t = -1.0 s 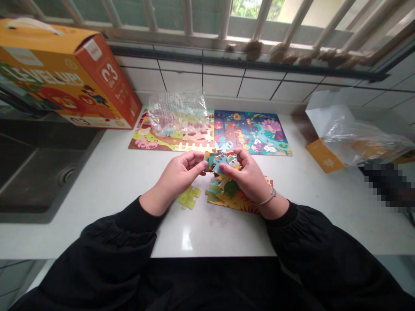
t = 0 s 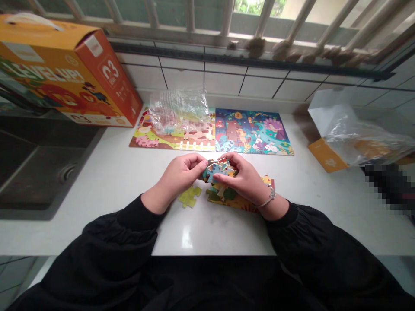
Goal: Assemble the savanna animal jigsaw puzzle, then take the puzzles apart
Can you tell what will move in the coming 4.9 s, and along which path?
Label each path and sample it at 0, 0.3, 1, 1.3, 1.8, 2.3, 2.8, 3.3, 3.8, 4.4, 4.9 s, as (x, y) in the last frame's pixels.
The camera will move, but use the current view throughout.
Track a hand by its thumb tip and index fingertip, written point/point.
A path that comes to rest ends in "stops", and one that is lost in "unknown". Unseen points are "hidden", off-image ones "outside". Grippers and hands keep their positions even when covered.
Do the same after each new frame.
stack of green and blue puzzle pieces: (218, 170) (218, 170) (222, 170) (222, 176) (214, 164) (207, 163) (206, 165) (190, 150) (197, 155) (204, 163) (201, 161)
lime green puzzle piece: (190, 196) (190, 196) (190, 196) (190, 196) (190, 196) (190, 196) (190, 196) (187, 198) (191, 187) (208, 169) hidden
left hand: (212, 163)/(208, 171) (212, 162)/(209, 171) (219, 182)/(219, 164) (226, 189)/(227, 172) (220, 177)/(216, 160) (212, 173)/(210, 157) (211, 175)/(212, 160) (201, 154)/(190, 146) (203, 163)/(197, 146) (212, 178)/(208, 152) (205, 172)/(204, 153)
right hand: (213, 177)/(219, 163) (214, 176)/(219, 163) (210, 184)/(223, 162) (211, 194)/(218, 162) (230, 157)/(225, 152) (219, 167)/(219, 162) (217, 171)/(214, 158) (188, 215)/(192, 192) (202, 191)/(201, 195) (214, 170)/(213, 171) (226, 161)/(224, 158)

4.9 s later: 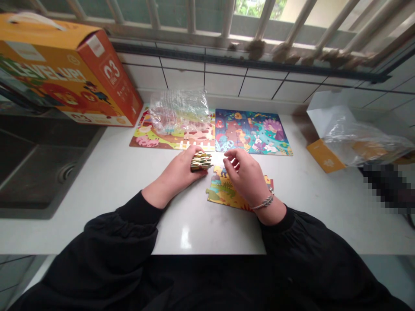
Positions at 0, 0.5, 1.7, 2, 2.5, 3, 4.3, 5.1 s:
stack of green and blue puzzle pieces: (201, 161) (208, 167) (204, 167) (204, 167) (205, 168) (205, 168) (237, 146) (227, 143)
clear plastic bag: (362, 138) (362, 138) (384, 99) (267, 118) (263, 123) (263, 123) hidden hidden
small orange box with white lid: (333, 149) (333, 149) (333, 149) (333, 149) (342, 143) (340, 102) (242, 129) (244, 131)
left hand: (205, 172)/(204, 153) (211, 177)/(212, 163) (212, 174)/(207, 166) (212, 174)/(208, 167) (209, 175)/(208, 167) (210, 176)/(208, 167) (224, 170)/(216, 135) (217, 160)/(222, 154)
right hand: (226, 160)/(224, 158) (209, 177)/(209, 157) (361, 127)/(407, 94) (269, 141)/(265, 137) (324, 160)/(327, 163) (306, 126)/(310, 132) (227, 154)/(238, 138) (221, 141)/(231, 133)

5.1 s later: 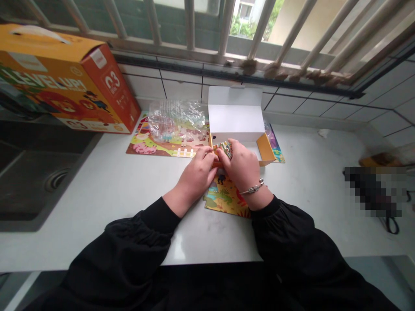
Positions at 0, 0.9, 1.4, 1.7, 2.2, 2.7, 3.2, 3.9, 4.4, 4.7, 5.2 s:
left hand: (214, 167)/(219, 161) (212, 170)/(210, 170) (212, 179)/(208, 179) (211, 177)/(210, 174) (211, 177)/(204, 183) (216, 185)/(207, 184) (213, 184)/(207, 184) (213, 184)/(207, 184) (213, 184)/(207, 184) (214, 184)/(206, 184) (216, 181)/(211, 182)
right hand: (218, 150)/(227, 141) (270, 140)/(254, 141) (260, 149)/(245, 156) (256, 153)/(241, 163) (252, 157)/(237, 170) (251, 156)/(237, 169) (249, 156)/(236, 169) (248, 157)/(236, 169) (248, 156)/(236, 169) (247, 156)/(236, 169) (244, 157)/(235, 170)

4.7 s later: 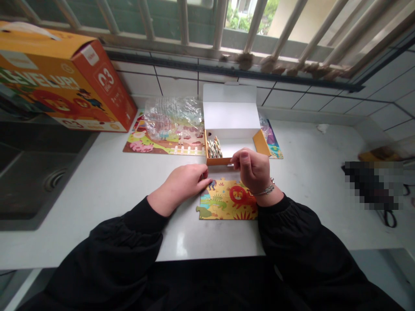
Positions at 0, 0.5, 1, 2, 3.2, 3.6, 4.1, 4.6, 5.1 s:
yellow lion puzzle section: (230, 200) (230, 200) (230, 200) (219, 195) (209, 190) (212, 198) (211, 199) (208, 200) (206, 198)
left hand: (212, 180)/(204, 181) (214, 178)/(209, 179) (215, 208)/(211, 184) (199, 192)/(202, 182) (197, 188)/(194, 180) (192, 201)/(194, 189) (192, 216)/(199, 190) (190, 209)/(195, 194) (188, 208)/(191, 194)
right hand: (243, 152)/(233, 166) (240, 153)/(232, 166) (245, 151)/(235, 164) (235, 181)/(237, 180) (229, 183)/(232, 175) (229, 207)/(228, 193) (228, 199)/(228, 192) (223, 211)/(221, 194) (218, 209)/(218, 196)

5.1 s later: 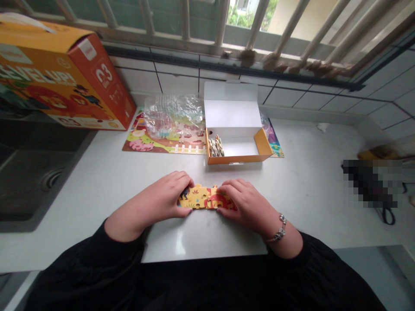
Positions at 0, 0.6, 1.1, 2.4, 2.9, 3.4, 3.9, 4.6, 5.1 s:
yellow lion puzzle section: (207, 198) (209, 194) (223, 197) (213, 196) (197, 195) (204, 196) (202, 191) (202, 191) (197, 191)
left hand: (189, 208)/(192, 193) (189, 202)/(193, 188) (217, 206)/(218, 179) (199, 206)/(203, 187) (177, 208)/(179, 181) (189, 213)/(187, 193) (182, 203)/(182, 188) (182, 203)/(183, 186) (180, 202)/(180, 184)
right hand: (220, 209)/(219, 195) (227, 204)/(225, 187) (239, 215)/(236, 193) (228, 205)/(224, 196) (217, 206)/(215, 197) (229, 197)/(228, 189) (236, 196)/(237, 187) (224, 197)/(223, 188) (216, 202)/(214, 195)

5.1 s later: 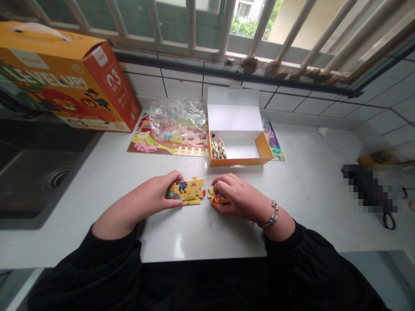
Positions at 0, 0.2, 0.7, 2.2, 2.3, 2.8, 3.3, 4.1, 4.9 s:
left hand: (183, 202)/(184, 185) (183, 203)/(183, 186) (183, 203)/(183, 186) (187, 202)/(186, 187) (189, 201)/(189, 188) (193, 209)/(195, 186) (193, 206)/(197, 187) (194, 208)/(198, 182) (193, 205)/(194, 181)
right hand: (218, 204)/(216, 197) (228, 201)/(229, 196) (240, 199)/(242, 189) (232, 201)/(234, 197) (229, 199)/(235, 195) (213, 201)/(216, 195) (217, 202)/(222, 196) (218, 202)/(233, 196) (218, 201)/(231, 198)

